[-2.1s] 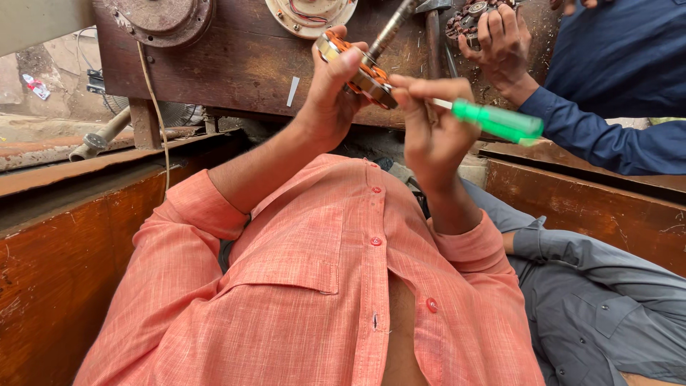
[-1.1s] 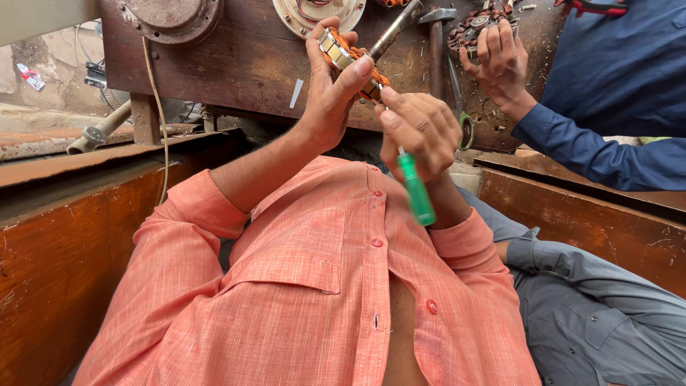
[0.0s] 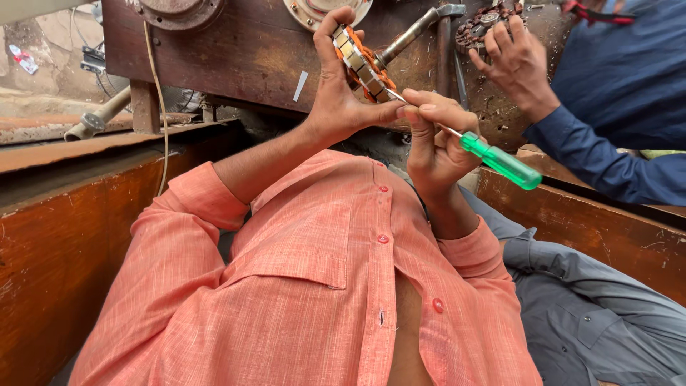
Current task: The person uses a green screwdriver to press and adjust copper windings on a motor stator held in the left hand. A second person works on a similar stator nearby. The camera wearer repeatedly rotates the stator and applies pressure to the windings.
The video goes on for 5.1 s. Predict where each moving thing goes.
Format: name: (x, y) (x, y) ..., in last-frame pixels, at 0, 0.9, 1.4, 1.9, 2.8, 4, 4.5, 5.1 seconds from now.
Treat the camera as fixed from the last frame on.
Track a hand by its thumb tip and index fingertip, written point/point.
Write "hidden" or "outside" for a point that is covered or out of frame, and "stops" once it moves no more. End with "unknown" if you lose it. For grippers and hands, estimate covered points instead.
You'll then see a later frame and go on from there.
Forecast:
green-handled screwdriver: (463, 137) (428, 149) (433, 151) (449, 127) (457, 154) (440, 153) (435, 156) (541, 108)
left hand: (406, 113)/(346, 17) (401, 91)/(338, 5) (408, 95)/(340, 10) (408, 99)/(337, 11) (412, 95)/(352, 12) (409, 107)/(350, 25) (406, 100)/(374, 30) (403, 98)/(376, 32)
right hand: (411, 111)/(430, 108) (386, 109)/(400, 112) (389, 114)/(401, 115) (395, 113)/(411, 109) (405, 108)/(424, 108) (393, 110)/(414, 112) (390, 113)/(409, 115) (475, 83)/(474, 76)

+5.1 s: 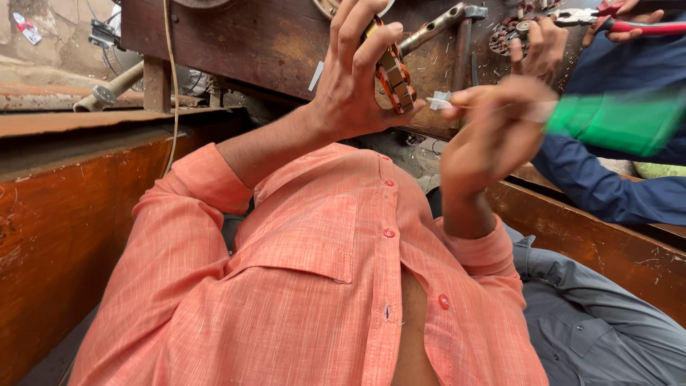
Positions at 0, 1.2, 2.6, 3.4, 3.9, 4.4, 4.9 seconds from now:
copper-wound motor stator with shaft: (392, 64) (392, 67) (399, 59) (395, 55) (398, 54) (444, 49) (478, 131)
green-handled screwdriver: (557, 114) (471, 160) (488, 175) (470, 168) (492, 138) (518, 178) (552, 260)
left hand: (414, 96)/(394, 26) (376, 51)/(402, 63) (376, 46)/(408, 35) (391, 64)/(385, 20) (403, 69)/(386, 10) (437, 75)/(435, 11) (483, 158)/(478, 80)
right hand: (492, 85)/(491, 77) (443, 137)/(470, 139) (457, 140)/(487, 147) (439, 134)/(472, 143) (444, 116)/(475, 117) (493, 134)/(524, 149) (535, 223)/(553, 233)

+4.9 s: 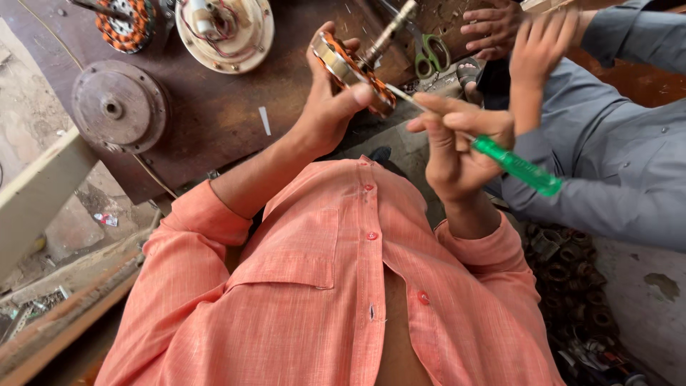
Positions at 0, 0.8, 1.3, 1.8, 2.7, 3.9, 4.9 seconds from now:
copper-wound motor stator with shaft: (355, 72) (485, 94) (481, 94) (444, 129) (552, 102) (400, 134) (349, 152)
green-handled screwdriver: (472, 139) (607, 150) (637, 193) (606, 199) outside (522, 212) (499, 163)
left hand: (363, 94)/(331, 28) (529, 131)/(467, 57) (517, 149)/(448, 54) (477, 156)/(411, 72) (581, 114)/(533, 66) (445, 122)/(365, 129) (394, 140)/(305, 149)
right hand: (432, 119)/(456, 114) (562, 143)/(583, 139) (590, 160)/(625, 158) (568, 184)/(592, 183) (666, 128)/outside (466, 188)/(502, 192) (429, 170)/(457, 150)

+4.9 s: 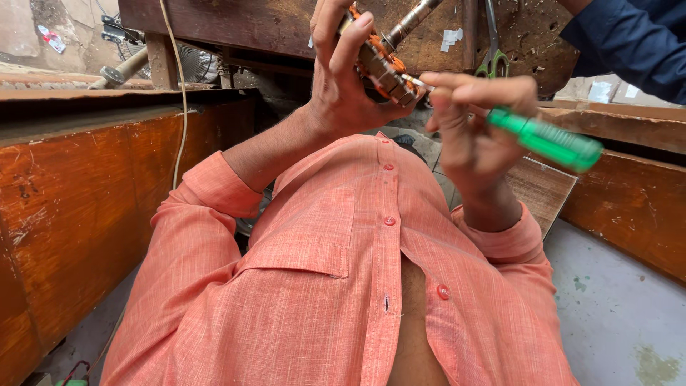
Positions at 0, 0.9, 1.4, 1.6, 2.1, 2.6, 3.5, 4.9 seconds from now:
copper-wound motor stator with shaft: (383, 59) (388, 37) (386, 25) (384, 26) (376, 24) (375, 27) (384, 33) (382, 40)
green-handled screwdriver: (498, 118) outside (483, 128) (462, 142) (432, 146) (457, 124) (491, 147) (443, 70)
left hand: (416, 82)/(360, 19) (358, 17)/(411, 25) (370, 29)/(388, 15) (369, 28)/(402, 20) (362, 26)/(381, 10) (371, 32)/(381, 3) (375, 37)/(401, 18) (368, 46)/(370, 9)
right hand: (444, 99)/(476, 92) outside (427, 91)/(453, 91) (415, 96)/(440, 98) (403, 92)/(411, 100) (404, 84)/(417, 84) (433, 105)/(452, 106) (388, 77)/(418, 39)

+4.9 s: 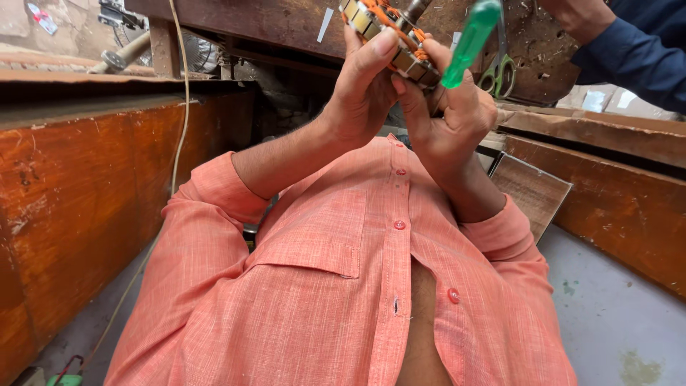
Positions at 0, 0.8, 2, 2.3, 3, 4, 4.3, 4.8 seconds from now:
copper-wound motor stator with shaft: (394, 39) (394, 35) (395, 29) (398, 30) (401, 29) (383, 23) stops
green-handled screwdriver: (454, 73) (569, 74) (509, 116) (452, 160) (484, 159) (506, 139) (537, 82) (521, 132)
left hand: (381, 45)/(382, 6) (425, 91)/outside (378, 33)/outside (381, 29)/outside (442, 80)/outside (432, 69)/outside stops
right hand: (398, 77)/(432, 40) (504, 82)/(531, 65) (443, 92)/(475, 86) (415, 114)/(441, 118) (441, 121)/(476, 120) (459, 110)/(494, 101) (464, 75)/(495, 71) (467, 97)/(504, 90)

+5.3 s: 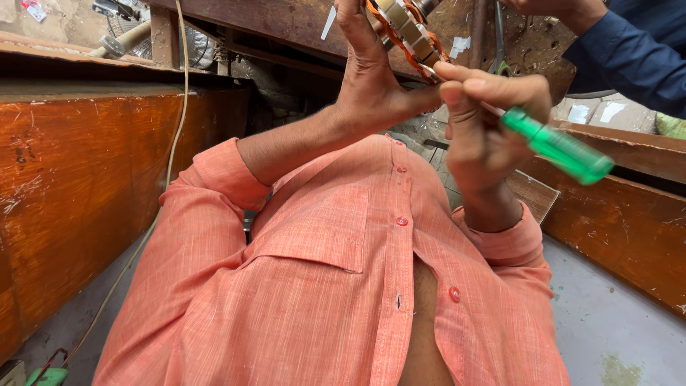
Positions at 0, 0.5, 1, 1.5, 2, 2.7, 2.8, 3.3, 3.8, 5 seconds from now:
copper-wound motor stator with shaft: (408, 31) (410, 30) (415, 36) (420, 44) (421, 44) (418, 44) (416, 42) (419, 37) (415, 34) (459, 32)
green-handled screwdriver: (508, 117) (459, 160) (481, 155) (485, 172) (500, 182) (470, 170) (455, 170) (516, 153) (503, 122) (648, 8)
left hand: (452, 86)/outside (452, 82)/outside (454, 87)/outside (451, 80)/(377, 1) (442, 80)/(382, 9) (443, 69)/(382, 12) (443, 67)/(382, 7) (448, 67)/(402, 12) (435, 65)/(401, 13) (486, 82)/outside
right hand: (452, 97)/(482, 92) (429, 110)/(455, 112) (444, 111)/(475, 112) (443, 132)/(478, 137) (461, 138)/(495, 138) (443, 113)/(465, 124) (439, 112)/(455, 123) (465, 118)/(504, 115) (444, 97)/(474, 91) (624, 8)/outside

